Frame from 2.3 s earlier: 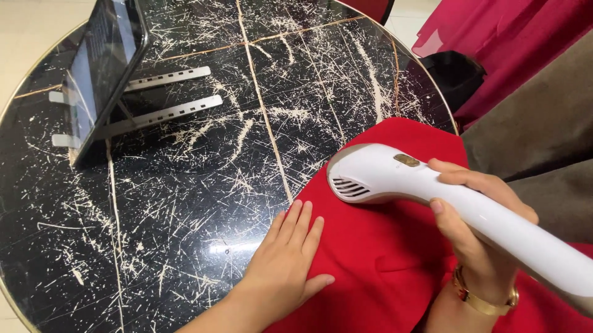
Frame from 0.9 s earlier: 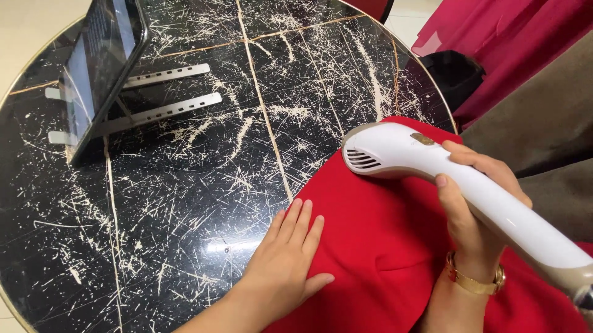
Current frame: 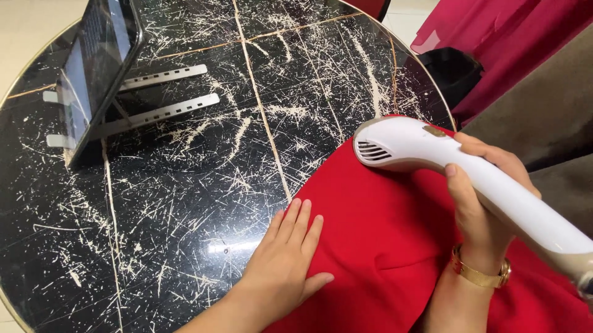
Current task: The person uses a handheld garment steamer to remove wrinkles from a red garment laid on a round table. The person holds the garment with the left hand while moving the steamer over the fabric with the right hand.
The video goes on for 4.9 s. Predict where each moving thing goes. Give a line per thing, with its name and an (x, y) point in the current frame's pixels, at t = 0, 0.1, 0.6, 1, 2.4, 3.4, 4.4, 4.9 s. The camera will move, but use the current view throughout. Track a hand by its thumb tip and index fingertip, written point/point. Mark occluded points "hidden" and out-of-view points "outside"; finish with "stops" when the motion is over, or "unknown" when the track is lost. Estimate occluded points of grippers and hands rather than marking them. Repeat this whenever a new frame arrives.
white handheld garment steamer: (463, 166) (464, 167) (471, 167) (476, 165) (512, 233) (498, 221) (484, 215) (499, 215)
red garment: (380, 239) (379, 239) (381, 237) (384, 239) (400, 244) (440, 237) (414, 230) (420, 236)
left hand: (333, 276)/(321, 216) (334, 277)/(321, 216) (333, 276)/(321, 216) (333, 276)/(323, 217) (330, 237)/(322, 203) (430, 120)/(419, 122) (388, 94)/(378, 86) (346, 278)/(348, 217)
right hand: (451, 162)/(466, 152) (453, 163)/(468, 153) (462, 166)/(477, 155) (469, 165)/(483, 156) (507, 252)/(510, 227) (503, 245)/(508, 227) (492, 240)/(495, 223) (481, 230)/(483, 207)

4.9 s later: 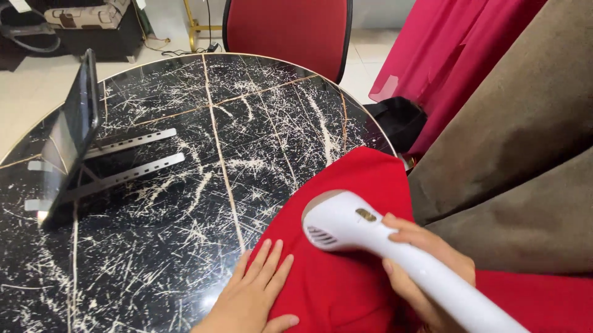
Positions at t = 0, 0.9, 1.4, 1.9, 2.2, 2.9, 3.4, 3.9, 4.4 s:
white handheld garment steamer: (400, 250) (388, 207) (387, 202) (389, 209) (381, 214) (373, 216) (373, 223) (374, 230) (368, 236)
red garment: (343, 273) (330, 274) (324, 272) (324, 270) (321, 274) (319, 274) stops
left hand: (298, 320)/(291, 257) outside/(278, 280) (282, 325)/(274, 277) (277, 319)/(273, 279) (276, 320)/(272, 279) stops
right hand: (387, 264)/(388, 243) (369, 205)/(372, 191) (367, 196)/(372, 181) (368, 205)/(373, 191) (360, 213)/(366, 197) (352, 214)/(358, 198) (352, 222)/(357, 205) (352, 232)/(357, 212) (343, 236)/(348, 217)

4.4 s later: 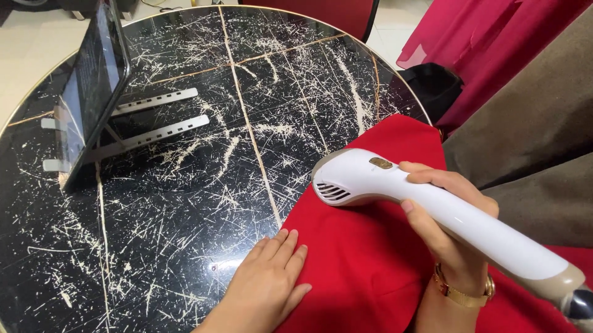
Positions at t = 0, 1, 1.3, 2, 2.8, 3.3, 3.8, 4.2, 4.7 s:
white handheld garment steamer: (435, 201) (429, 212) (429, 220) (416, 231) (464, 221) (487, 205) (479, 185) (475, 203) (443, 190)
red garment: (365, 242) (364, 247) (363, 251) (361, 257) (364, 256) (366, 244) stops
right hand: (405, 200)/(411, 181) (397, 214)/(402, 192) (396, 224)/(399, 201) (382, 233)/(383, 210) (475, 240)/(474, 219) (495, 219)/(506, 204) (465, 189)/(479, 175) (466, 209)/(471, 190) (423, 189)/(432, 171)

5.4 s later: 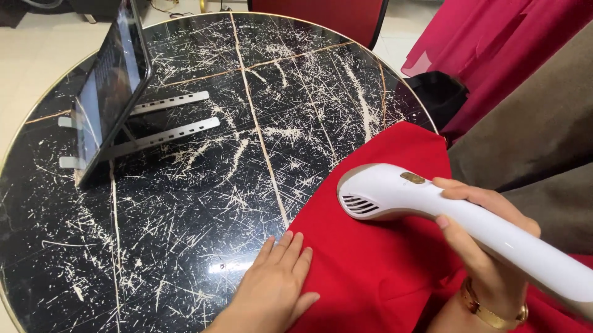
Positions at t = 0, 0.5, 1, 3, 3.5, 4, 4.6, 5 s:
white handheld garment steamer: (459, 212) (492, 200) (506, 206) (474, 190) (498, 173) (425, 200) (355, 243) (364, 233)
red garment: (372, 250) (381, 243) (378, 240) hidden (340, 253) (331, 254) (322, 270) (321, 265)
left hand: (319, 296)/(310, 248) (338, 264)/(317, 215) (351, 182)/(353, 157) unknown
right hand: (440, 215)/(444, 196) (521, 234)/(537, 211) (551, 256)/(564, 232) (455, 186)/(464, 170) (482, 174)/(493, 154) (405, 205)/(408, 182) (339, 253)/(340, 234) (341, 239)/(342, 219)

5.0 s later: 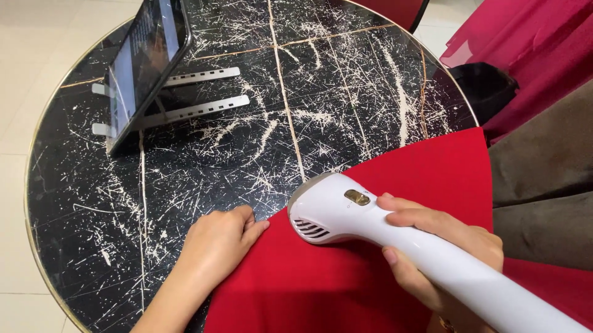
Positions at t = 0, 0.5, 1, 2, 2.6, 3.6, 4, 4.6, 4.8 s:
white handheld garment steamer: (412, 240) (425, 235) (430, 227) (446, 210) (457, 194) (484, 173) (491, 164) (509, 156) (513, 156)
red garment: (347, 264) (350, 257) (351, 255) (354, 254) (355, 252) (357, 253) (357, 250) stops
right hand: (385, 244)/(387, 222) (393, 232)/(397, 210) (397, 227)/(403, 202) (414, 212)/(423, 186) (433, 193)/(444, 173) (467, 168)/(479, 153) (474, 160)/(488, 145) (492, 155)/(507, 137) (496, 154)/(510, 137)

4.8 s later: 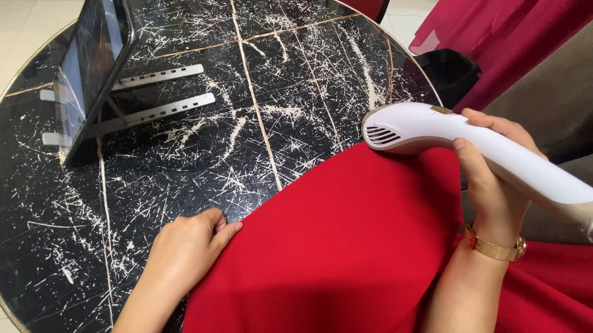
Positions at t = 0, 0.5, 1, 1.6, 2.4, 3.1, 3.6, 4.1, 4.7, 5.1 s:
white handheld garment steamer: (473, 137) (479, 135) (517, 134) (417, 218) (395, 239) (435, 241) (418, 229) (407, 222) (443, 221) (435, 209)
red garment: (338, 240) (338, 240) (340, 240) (334, 256) (333, 266) (319, 262) (324, 261) (327, 255) (328, 254) (329, 250)
right hand: (458, 137)/(470, 119) (462, 132)/(476, 113) (539, 151)/(564, 135) (415, 238)/(420, 212) (389, 262)/(387, 232) (466, 265)/(460, 234) (421, 249)/(425, 222) (392, 234)/(399, 208) (447, 238)/(452, 213) (430, 222)/(438, 199)

